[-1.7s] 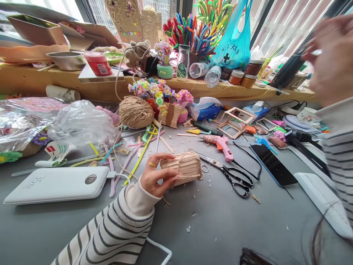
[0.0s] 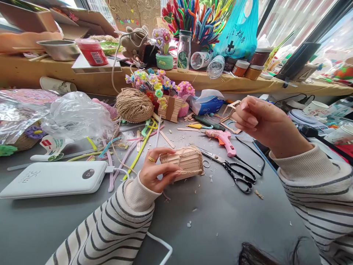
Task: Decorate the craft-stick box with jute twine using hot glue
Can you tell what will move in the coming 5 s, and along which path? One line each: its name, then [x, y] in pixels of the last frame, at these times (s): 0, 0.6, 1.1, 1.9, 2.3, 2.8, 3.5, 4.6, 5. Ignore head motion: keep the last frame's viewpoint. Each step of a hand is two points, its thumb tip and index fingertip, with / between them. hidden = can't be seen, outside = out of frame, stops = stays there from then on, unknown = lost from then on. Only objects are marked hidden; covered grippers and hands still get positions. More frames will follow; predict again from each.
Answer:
craft-stick box: [184, 163] [184, 162] [184, 162] [184, 162] [183, 162] [184, 161] [187, 165] [189, 167] [190, 168]
left hand: [173, 171]/[179, 170] [174, 171]/[180, 170] [173, 171]/[180, 170] [175, 170]/[180, 170] [175, 171]/[180, 170] [176, 172]/[179, 172] [174, 176]/[178, 181] [179, 169]/[181, 169] [178, 171]/[182, 171]
right hand: [246, 101]/[243, 112] [218, 136]/[214, 133] [215, 151]/[222, 157] [240, 133]/[243, 137] [199, 176]/[199, 169] [202, 172]/[200, 171] [207, 167]/[211, 161] [206, 170]/[214, 159] [214, 156]/[206, 153]

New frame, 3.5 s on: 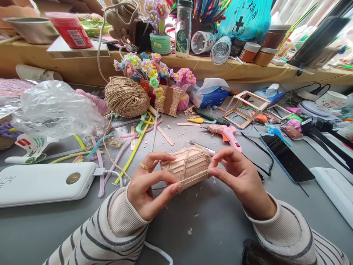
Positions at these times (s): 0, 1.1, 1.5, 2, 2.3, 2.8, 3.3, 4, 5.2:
craft-stick box: [187, 168] [190, 171] [190, 171] stops
jute twine strand: [190, 178] [191, 168] [192, 171] stops
left hand: [172, 181]/[176, 186] [177, 172]/[180, 172] [177, 174]/[181, 175] [178, 175]/[182, 177] [181, 175]/[184, 180] [180, 176]/[183, 179] stops
right hand: [211, 171]/[216, 163] [210, 174]/[219, 161] [219, 157]/[209, 153] [210, 161]/[204, 168] [211, 160]/[200, 167] [210, 163]/[195, 162] [208, 163]/[196, 163] [208, 164]/[194, 164] [207, 166]/[197, 166]

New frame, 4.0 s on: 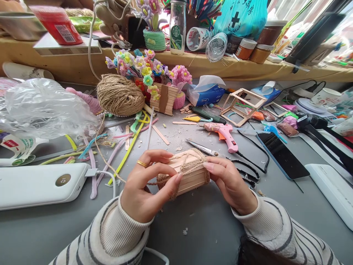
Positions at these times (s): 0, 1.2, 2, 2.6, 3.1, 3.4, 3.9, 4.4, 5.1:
left hand: [174, 174]/[176, 178] [172, 176]/[174, 179] [172, 176]/[175, 179] [173, 176]/[175, 179] [173, 176]/[176, 179] [174, 178]/[177, 181] [175, 176]/[177, 180] [175, 178]/[176, 174] [181, 175]/[184, 165]
right hand: [202, 163]/[189, 163] [201, 165]/[191, 165] [202, 167]/[194, 172] [203, 167]/[192, 169] [202, 166]/[196, 174] stops

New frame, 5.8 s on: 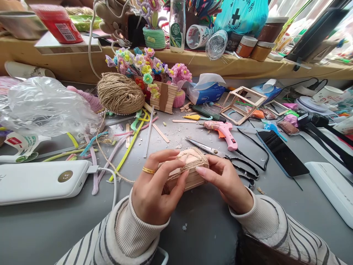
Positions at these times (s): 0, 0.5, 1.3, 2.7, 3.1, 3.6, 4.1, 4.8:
jute twine strand: [186, 167] [184, 168] [182, 171] stops
left hand: [181, 173]/[184, 165] [180, 171]/[180, 161] [179, 173]/[175, 153] [180, 175]/[176, 155] [180, 176]/[177, 158] stops
right hand: [196, 170]/[191, 166] [195, 170]/[191, 166] [198, 172]/[191, 167] [196, 172]/[192, 169] [196, 172]/[192, 168] [195, 170]/[193, 172] [196, 166]/[197, 175] [202, 162]/[199, 176]

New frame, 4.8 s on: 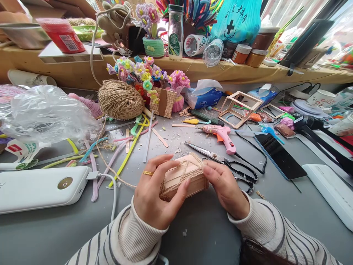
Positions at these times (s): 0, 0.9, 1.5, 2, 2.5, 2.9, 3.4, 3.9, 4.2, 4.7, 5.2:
jute twine strand: [183, 177] [184, 176] [184, 179] [184, 176] [183, 176] [184, 174] [186, 178] [189, 177] stops
left hand: [181, 180]/[178, 165] [189, 195]/[199, 189] [191, 196]/[199, 191] [189, 196]/[200, 187] [190, 195]/[198, 182] [187, 195]/[197, 184] [175, 185]/[181, 185] [182, 194]/[194, 190] [182, 195]/[193, 188] [178, 197]/[191, 185] [177, 197]/[192, 186]

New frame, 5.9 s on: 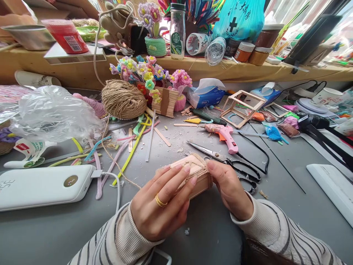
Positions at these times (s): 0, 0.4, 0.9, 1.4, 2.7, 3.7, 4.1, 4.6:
craft-stick box: [190, 176] [187, 178] [186, 178] [186, 177] [188, 177] [185, 176] [183, 178] [183, 179]
pink hot glue gun: [224, 133] [224, 133] [224, 133] [224, 133] [223, 132] [247, 161] [240, 166] [241, 169]
jute twine strand: [192, 174] [187, 178] [186, 178] [186, 176] [183, 172] [180, 168] stops
left hand: [181, 195]/[194, 184] [174, 188]/[179, 185] [173, 186]/[177, 185] [172, 183]/[177, 182] [171, 178]/[176, 179] [170, 170]/[173, 169] stops
right hand: [204, 163]/[199, 177] [201, 166]/[203, 180] [200, 167]/[201, 178] [196, 173]/[196, 176] [221, 135]/[229, 133] [229, 168]/[253, 164] [223, 173]/[239, 176] [224, 175]/[236, 178]

